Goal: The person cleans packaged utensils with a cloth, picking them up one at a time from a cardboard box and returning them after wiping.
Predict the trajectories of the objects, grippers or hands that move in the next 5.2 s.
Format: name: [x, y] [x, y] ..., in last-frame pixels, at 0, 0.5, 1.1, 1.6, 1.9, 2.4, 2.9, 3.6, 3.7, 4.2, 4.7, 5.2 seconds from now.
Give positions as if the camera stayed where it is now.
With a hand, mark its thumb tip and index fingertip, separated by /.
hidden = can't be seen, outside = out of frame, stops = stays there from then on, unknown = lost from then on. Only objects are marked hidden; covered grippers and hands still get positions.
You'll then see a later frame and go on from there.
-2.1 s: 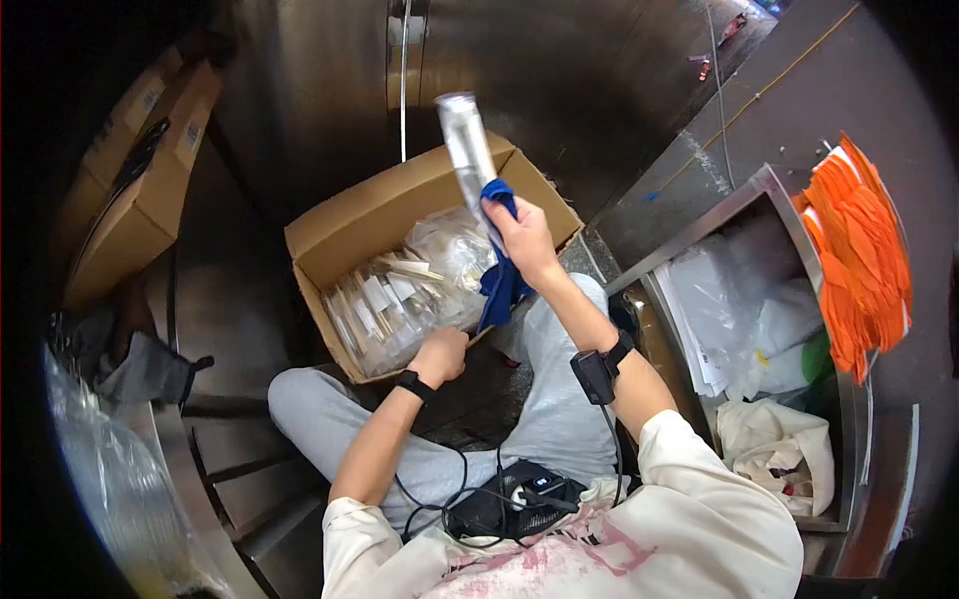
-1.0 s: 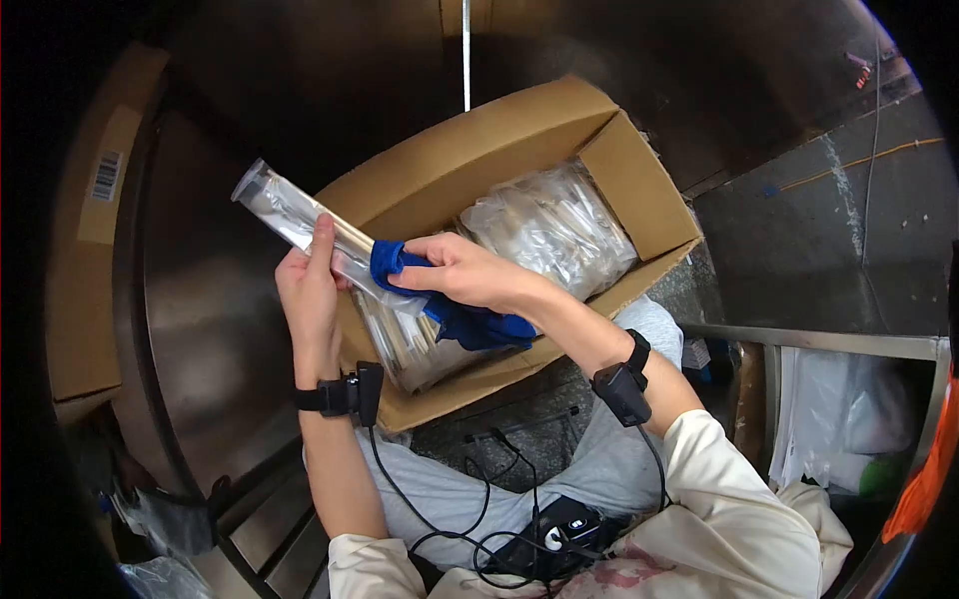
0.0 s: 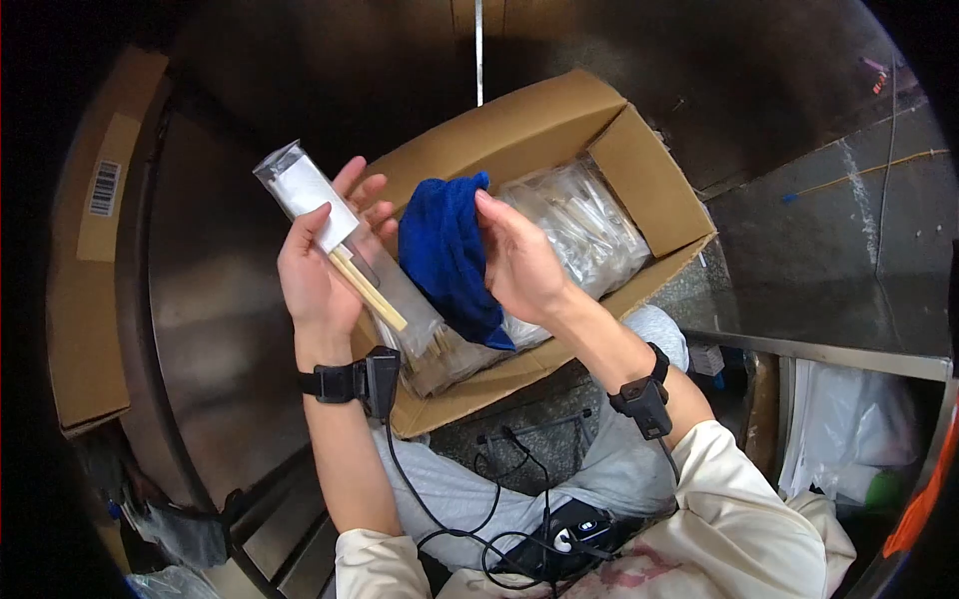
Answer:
blue cloth: [447, 255] [450, 270] [482, 340] [528, 325] [539, 332] [554, 333] [543, 332] [541, 327] [538, 326] [556, 348] [507, 193] [435, 254]
clear utensil packet: [345, 247] [376, 232] [355, 257] [499, 276] [590, 211] [613, 205] [603, 215] [609, 216] [596, 220] [596, 220] hidden hidden
clear utensil packet: hidden hidden hidden hidden hidden hidden hidden hidden hidden [494, 271] [451, 224] [394, 214]
left hand: [322, 196]/[359, 165] [359, 181]/[416, 174] [316, 191]/[353, 187] [528, 222]/[531, 235] [608, 196]/[603, 193] [658, 226]/[636, 195] [636, 255]/[628, 205] [627, 254]/[637, 209] [611, 231]/[619, 202] [499, 250]/[483, 228] [439, 210]/[443, 201] [387, 214]/[392, 196]
right hand: [486, 187]/[434, 199] [433, 270]/[419, 257] [464, 336]/[469, 346] [511, 379]/[506, 369] [518, 383]/[503, 366] [521, 316]/[490, 307] [510, 370]/[492, 356] [518, 370]/[512, 365] [516, 369]/[509, 366] [529, 330]/[532, 324] [548, 152]/[505, 150] [414, 208]/[421, 210]

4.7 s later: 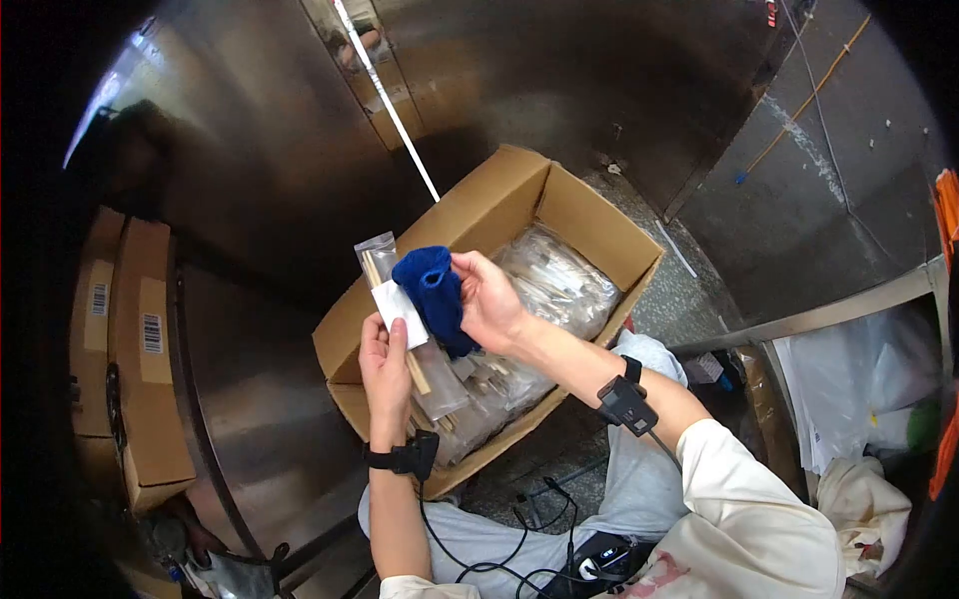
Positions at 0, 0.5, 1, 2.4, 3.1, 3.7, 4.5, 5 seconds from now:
blue cloth: [435, 295] [403, 351] [436, 343] [468, 330] [522, 315] [525, 316] [529, 295] [515, 313]
clear utensil packet: [408, 326] [366, 329] [397, 335] [459, 377] [492, 343] [495, 339] [494, 322] [499, 335]
left hand: [395, 319]/[398, 311] [360, 330]/[361, 316] [397, 332]/[402, 318] [452, 333]/[455, 324] [506, 365]/[478, 354] [489, 370]/[463, 347] [491, 346]/[478, 338] [514, 379]/[491, 354]
right hand: [456, 253]/[423, 264] [376, 322]/[386, 321] [424, 281]/[412, 308] [442, 312]/[461, 308] [496, 244]/[527, 267] [506, 243]/[539, 263] [517, 222]/[517, 245] [504, 239]/[525, 260]

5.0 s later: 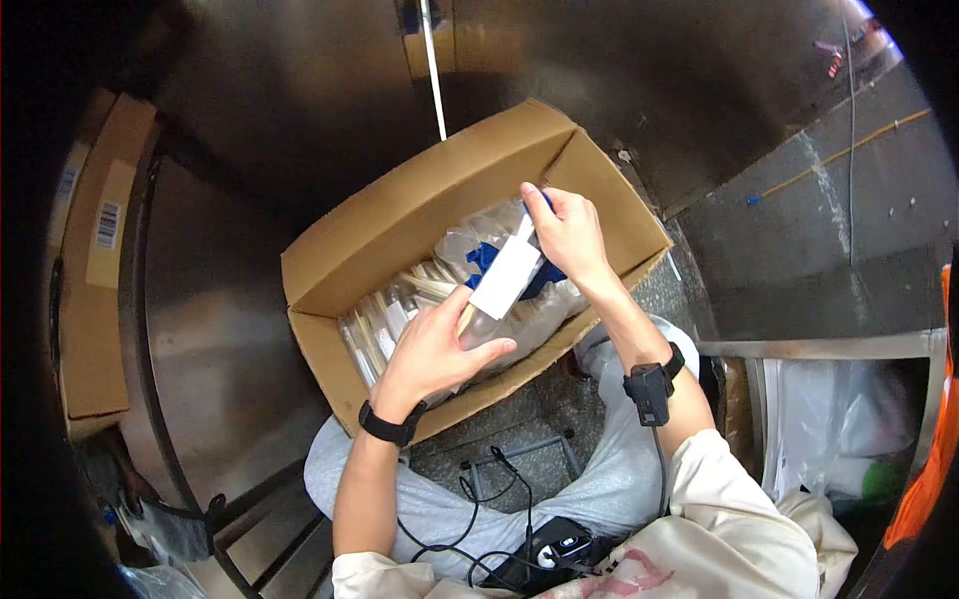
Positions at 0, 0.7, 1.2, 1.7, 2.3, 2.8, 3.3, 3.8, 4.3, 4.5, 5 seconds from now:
blue cloth: [517, 270] [520, 232] [449, 253] [477, 242] [476, 280] [477, 289] [485, 277] [489, 281] [497, 265] [523, 252] [538, 254]
clear utensil packet: [498, 291] [466, 256] [452, 291] [423, 265] [430, 244] [448, 261] [457, 246] [462, 256] [491, 272] [500, 275] [505, 277]
left hand: [508, 342]/[485, 310] [448, 272]/[457, 293] [483, 281]/[481, 322] [437, 275]/[449, 274] [424, 250]/[454, 276] [459, 283]/[468, 302] [469, 283]/[473, 294] [472, 288]/[477, 306] [499, 306]/[499, 329] [503, 318]/[501, 341] [476, 281]/[475, 282]
right hand: [526, 188]/[539, 216] [554, 166]/[515, 170] [456, 243]/[440, 244] [503, 229]/[479, 210] [457, 251]/[450, 279] [460, 264]/[454, 271] [467, 241]/[461, 249] [470, 256]/[456, 277] [496, 233]/[482, 239] [521, 208]/[509, 213] [536, 203]/[522, 206]

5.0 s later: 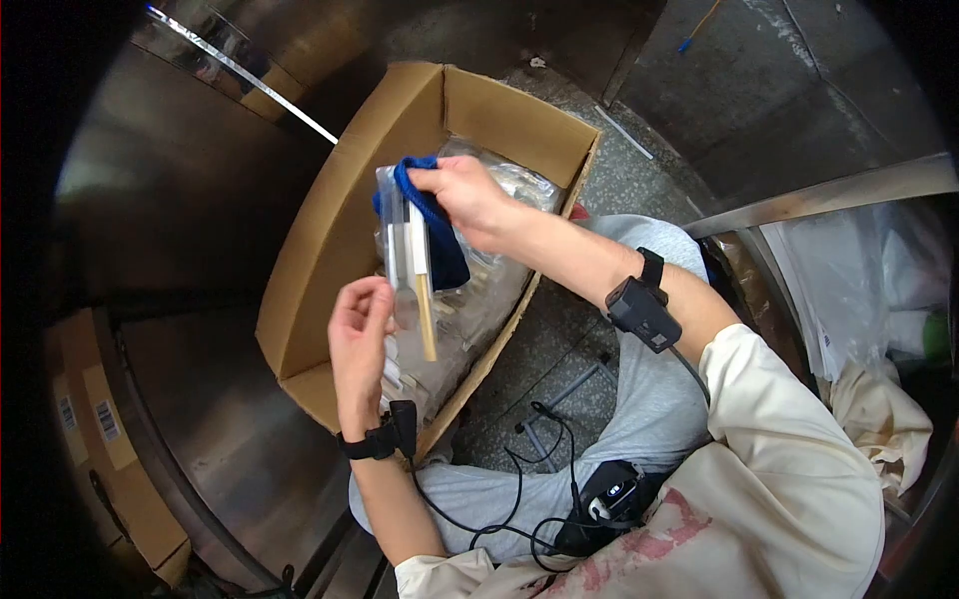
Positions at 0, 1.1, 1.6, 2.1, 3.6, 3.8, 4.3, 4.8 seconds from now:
blue cloth: [432, 225] [388, 314] [405, 327] [374, 334] [405, 337] [399, 322] [390, 350] [398, 362]
clear utensil packet: [409, 267] [325, 375] [302, 371] [316, 332] [302, 353] [290, 350] [287, 362] [296, 374]
left hand: [384, 286]/[391, 283] [248, 337]/[262, 322] [234, 347]/[247, 325] [305, 312]/[332, 303] [235, 331]/[251, 324] [219, 348]/[239, 308] [218, 348]/[230, 294] [223, 346]/[238, 303]
right hand: [402, 176]/[389, 187] [337, 385]/[337, 382] [362, 407]/[367, 408] [343, 340]/[340, 344] [371, 345]/[379, 328] [353, 306]/[375, 327] [346, 348]/[349, 364] [370, 398]/[377, 400]

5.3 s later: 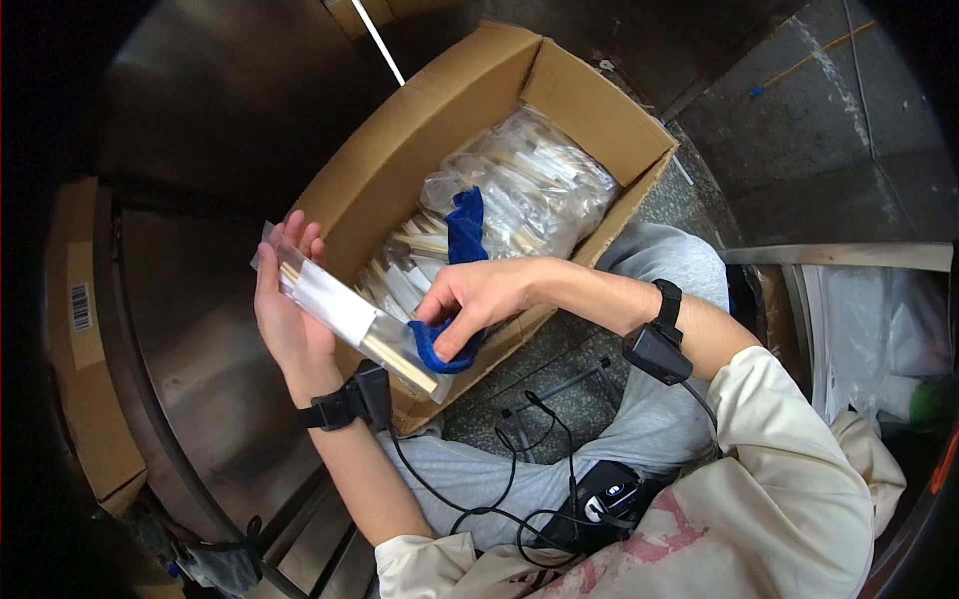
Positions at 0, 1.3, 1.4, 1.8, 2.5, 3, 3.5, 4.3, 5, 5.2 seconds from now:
blue cloth: [456, 292] [446, 275] [447, 275] [450, 266] [498, 194] [492, 258] [491, 258] [469, 276] [494, 116] [547, 98]
clear utensil packet: [351, 314] [372, 309] [378, 298] [389, 236] [434, 259] [524, 124] [548, 96] [563, 153] hidden hidden
left hand: [259, 248]/[279, 223] [287, 228]/[310, 215] [303, 219]/[326, 212] [377, 223]/[394, 222] [400, 225]/[436, 236] [500, 272]/[491, 267] [480, 281]/[468, 268] [435, 320]/[433, 305] [437, 258]/[422, 245] [485, 258]/[461, 250]
right hand: [440, 362]/[427, 358] [403, 327]/[399, 325] [407, 320]/[404, 317] [413, 266]/[417, 269] [452, 251]/[418, 220] [544, 139]/[558, 126] [547, 182]/[557, 140] [561, 195]/[565, 180] [529, 54]/[474, 63] [590, 48]/[526, 45]

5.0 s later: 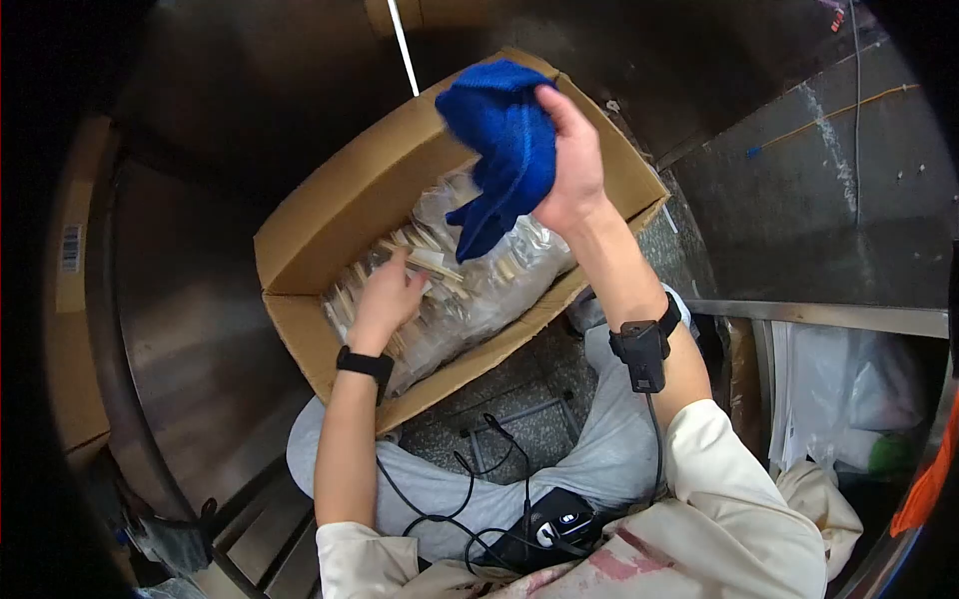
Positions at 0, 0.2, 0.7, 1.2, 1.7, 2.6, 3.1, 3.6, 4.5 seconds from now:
blue cloth: [502, 147] [554, 138] [594, 142] [480, 179] [426, 251] [396, 264] [419, 227] [466, 190] [454, 195]
clear utensil packet: hidden hidden [434, 283] [363, 196] [324, 249] [346, 239] [389, 248] [424, 248] [391, 218]
left hand: [422, 271]/[409, 257] [468, 279]/[446, 267] [451, 311]/[434, 318] [367, 233]/[364, 232] [343, 277]/[351, 265] [363, 242]/[353, 249] [417, 269]/[419, 269] [453, 298]/[449, 300] [402, 241]/[430, 246]
right hand: [545, 93]/[493, 93] [603, 96]/[545, 85] [636, 136]/[599, 107] [467, 156]/[434, 140] [326, 253]/[329, 251] [359, 212]/[348, 232] [394, 184]/[385, 199] [453, 159]/[446, 168] [414, 205]/[429, 230]

